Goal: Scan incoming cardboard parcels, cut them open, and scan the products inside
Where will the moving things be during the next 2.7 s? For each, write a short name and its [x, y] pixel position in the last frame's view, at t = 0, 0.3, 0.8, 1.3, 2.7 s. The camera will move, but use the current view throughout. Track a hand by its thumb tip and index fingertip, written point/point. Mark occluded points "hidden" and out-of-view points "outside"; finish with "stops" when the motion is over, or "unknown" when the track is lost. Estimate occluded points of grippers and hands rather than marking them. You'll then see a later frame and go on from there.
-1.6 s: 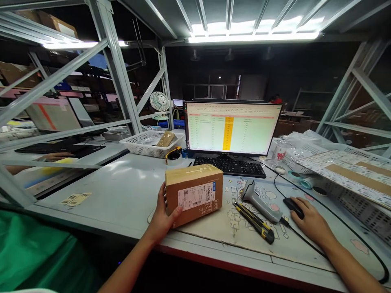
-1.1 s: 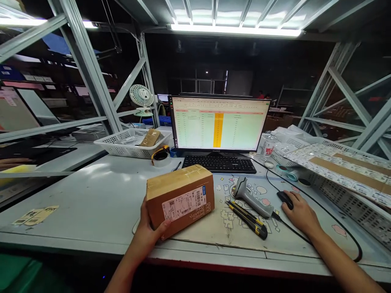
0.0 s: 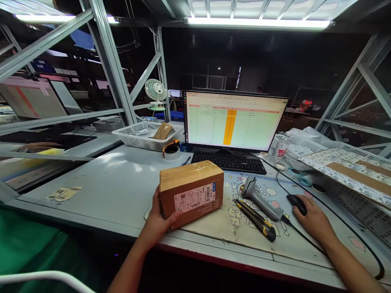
grey barcode scanner: [260, 199] [260, 199] [260, 199] [260, 199] [261, 183]
black computer mouse: [297, 203] [297, 204] [299, 203] [300, 204] [307, 212]
right hand: [294, 204]/[295, 196] [295, 204]/[294, 196] [295, 204]/[296, 194] [297, 204]/[298, 195] [258, 192]/[262, 193]

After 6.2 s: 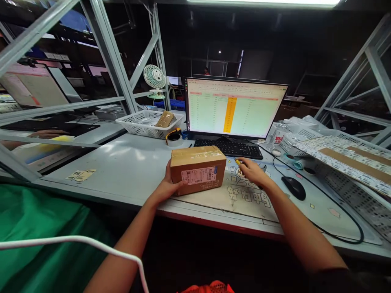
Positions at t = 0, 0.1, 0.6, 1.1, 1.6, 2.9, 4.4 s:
brown cardboard parcel: [198, 169] [196, 171] [194, 172] [206, 175] [220, 178] [218, 184] [209, 175]
yellow and black utility knife: [243, 167] [234, 160] [231, 162] [251, 176] [259, 184] [219, 148] [254, 196]
left hand: [187, 180]/[176, 161] [185, 183]/[181, 168] [184, 186]/[180, 176] unknown
right hand: [239, 164]/[233, 162] [230, 159]/[226, 157] [225, 163]/[220, 161] [242, 172]/[238, 167] [246, 171]/[243, 167] [195, 163]/[194, 163] [214, 155]/[216, 155]

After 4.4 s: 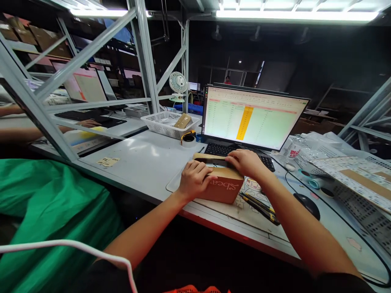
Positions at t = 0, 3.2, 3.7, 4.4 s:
grey barcode scanner: [275, 183] [275, 183] [271, 186] [278, 166]
pink and white product box: hidden [218, 177] [223, 182] [222, 188]
left hand: [217, 174]/[211, 172] [217, 175]/[207, 156] [213, 193]/[206, 175] [203, 186]/[212, 189]
right hand: [225, 159]/[227, 160] [318, 212]/[319, 205] [270, 195]/[276, 190] [278, 179]/[287, 180]

